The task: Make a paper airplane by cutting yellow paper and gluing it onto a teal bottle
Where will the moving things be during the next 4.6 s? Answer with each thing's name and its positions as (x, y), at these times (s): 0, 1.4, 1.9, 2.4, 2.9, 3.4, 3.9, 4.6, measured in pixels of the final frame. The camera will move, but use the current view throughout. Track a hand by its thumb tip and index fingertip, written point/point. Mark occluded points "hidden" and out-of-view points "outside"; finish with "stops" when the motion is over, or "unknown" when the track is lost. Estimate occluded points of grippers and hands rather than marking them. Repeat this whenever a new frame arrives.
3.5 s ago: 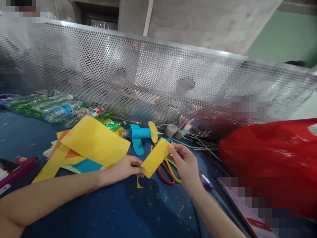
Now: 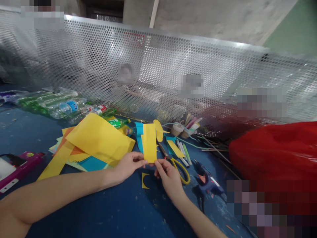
long yellow paper strip: (150, 143) (153, 147) (153, 147) (154, 149) (151, 152) (151, 151) (137, 182) (149, 140)
left hand: (149, 161)/(149, 162) (141, 139)/(138, 143) (141, 139)/(138, 144) (140, 140)/(139, 135) (139, 139)/(139, 136) (139, 138)/(139, 135) (153, 160)/(149, 158) unknown
right hand: (155, 160)/(152, 165) (167, 152)/(166, 157) (168, 152)/(167, 157) (169, 154)/(167, 158) (165, 155)/(165, 160) (170, 155)/(161, 161) (150, 171)/(147, 157) (168, 155)/(167, 158)

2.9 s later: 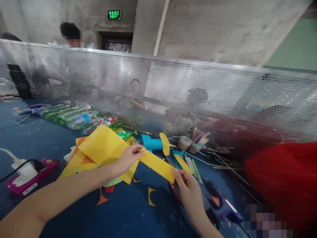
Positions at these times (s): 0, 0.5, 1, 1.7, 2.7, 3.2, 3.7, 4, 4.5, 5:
long yellow paper strip: (158, 165) (157, 164) (144, 196) (156, 153) (149, 164) (142, 177) (142, 168) (139, 163) (133, 155) (131, 172)
red and yellow handled scissors: (173, 186) (173, 186) (173, 186) (173, 186) (177, 176) (177, 179) (188, 169) (176, 171) (166, 187) (161, 192)
left hand: (146, 152)/(146, 149) (146, 150)/(146, 148) (159, 173)/(156, 171) unknown
right hand: (172, 169)/(172, 175) (177, 169)/(168, 175) (157, 185)/(153, 171) (175, 170)/(174, 172) (177, 176)/(178, 172) (178, 180)/(182, 183) (180, 163)/(182, 172) (180, 167)/(164, 170) (167, 188)/(158, 196) (163, 201)/(156, 210)

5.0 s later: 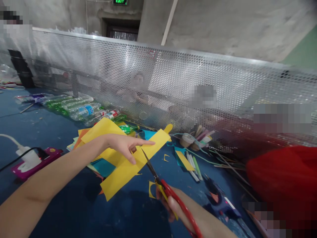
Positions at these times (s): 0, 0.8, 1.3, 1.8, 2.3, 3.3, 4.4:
long yellow paper strip: (134, 165) (133, 168) (133, 169) (132, 169) (131, 170) (116, 179) (135, 175)
short yellow paper rectangle: hidden hidden hidden hidden hidden (150, 160) (183, 166)
red and yellow handled scissors: (163, 186) (161, 187) (160, 187) (160, 188) (159, 187) (182, 173) (182, 169)
left hand: (136, 164)/(156, 143) (134, 170)/(155, 147) (134, 171)/(155, 152) (134, 172)/(155, 151) (132, 171)/(154, 152) (127, 174)/(151, 160) (144, 169)/(156, 160)
right hand: (166, 196)/(157, 202) (165, 197)/(155, 203) (164, 193)/(158, 202) (165, 196)/(162, 206) (160, 200)/(164, 208) (182, 174)/(185, 173) (167, 173)/(164, 167)

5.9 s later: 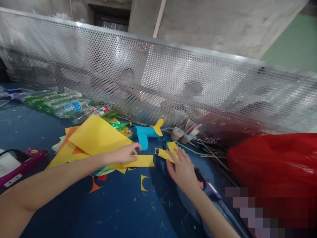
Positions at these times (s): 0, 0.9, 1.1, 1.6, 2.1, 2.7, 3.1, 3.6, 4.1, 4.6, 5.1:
long yellow paper strip: (136, 161) (142, 170) (142, 170) (142, 170) (142, 170) (142, 170) (142, 170) (142, 170) (142, 170) (142, 170) (164, 159)
short yellow paper rectangle: (167, 156) (157, 157) (150, 162) (149, 158) (150, 157) (151, 160) (153, 150) (151, 138) (151, 148) (143, 152) (140, 148)
left hand: (137, 159)/(142, 152) (148, 153)/(149, 148) (147, 158)/(147, 156) (142, 153)/(140, 154) (142, 152)/(140, 154) (131, 135)/(133, 126) (130, 138)/(137, 128) (130, 138)/(141, 132) (132, 136)/(139, 127) (145, 152)/(142, 155) (141, 147)/(140, 148)
right hand: (169, 160)/(166, 153) (165, 158)/(163, 153) (160, 161)/(157, 154) (158, 162)/(160, 162) (160, 161)/(161, 162) (160, 159)/(163, 160) (163, 153)/(166, 152) (160, 141)/(163, 141) (162, 149)/(162, 146) (153, 163)/(155, 160) (173, 158)/(173, 160)

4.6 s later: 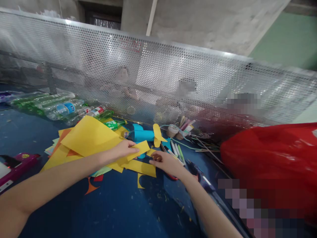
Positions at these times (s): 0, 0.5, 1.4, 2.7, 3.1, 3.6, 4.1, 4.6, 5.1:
long yellow paper strip: (140, 167) (160, 156) (173, 148) stops
short yellow paper rectangle: (139, 150) (136, 147) (137, 150) (141, 154) (140, 150) (138, 151) (137, 143) (130, 127) (129, 126)
red and yellow handled scissors: (170, 168) (170, 168) (170, 168) (170, 168) (170, 168) (170, 164) (180, 141) (145, 157) (143, 158)
left hand: (141, 150)/(138, 154) (136, 146)/(136, 147) (136, 148)/(133, 148) (138, 145)/(137, 149) (138, 147)/(136, 148) (137, 146)/(134, 147) (138, 140)/(137, 142) (130, 124)/(131, 124) (128, 124)/(128, 124)
right hand: (149, 160)/(151, 158) (169, 155)/(169, 156) (177, 148)/(178, 145) (146, 158)/(146, 160) (159, 148)/(157, 159) (169, 165)/(178, 173) (178, 137)/(169, 145) (148, 156)/(146, 166) (145, 160)/(145, 169)

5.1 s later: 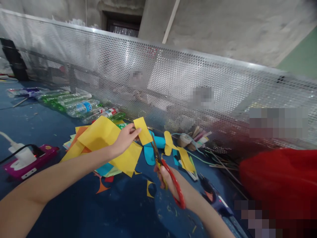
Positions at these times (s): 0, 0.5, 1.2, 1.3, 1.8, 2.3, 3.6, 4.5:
short yellow paper rectangle: (143, 131) (146, 135) (146, 136) (146, 136) (146, 135) (146, 135) (147, 137) (152, 144)
left hand: (143, 128)/(142, 129) (146, 132)/(145, 134) (146, 133)/(145, 135) (147, 133)/(145, 135) (147, 132)/(146, 133) (146, 131)/(145, 133) (149, 134)/(146, 137) (152, 140)/(150, 145)

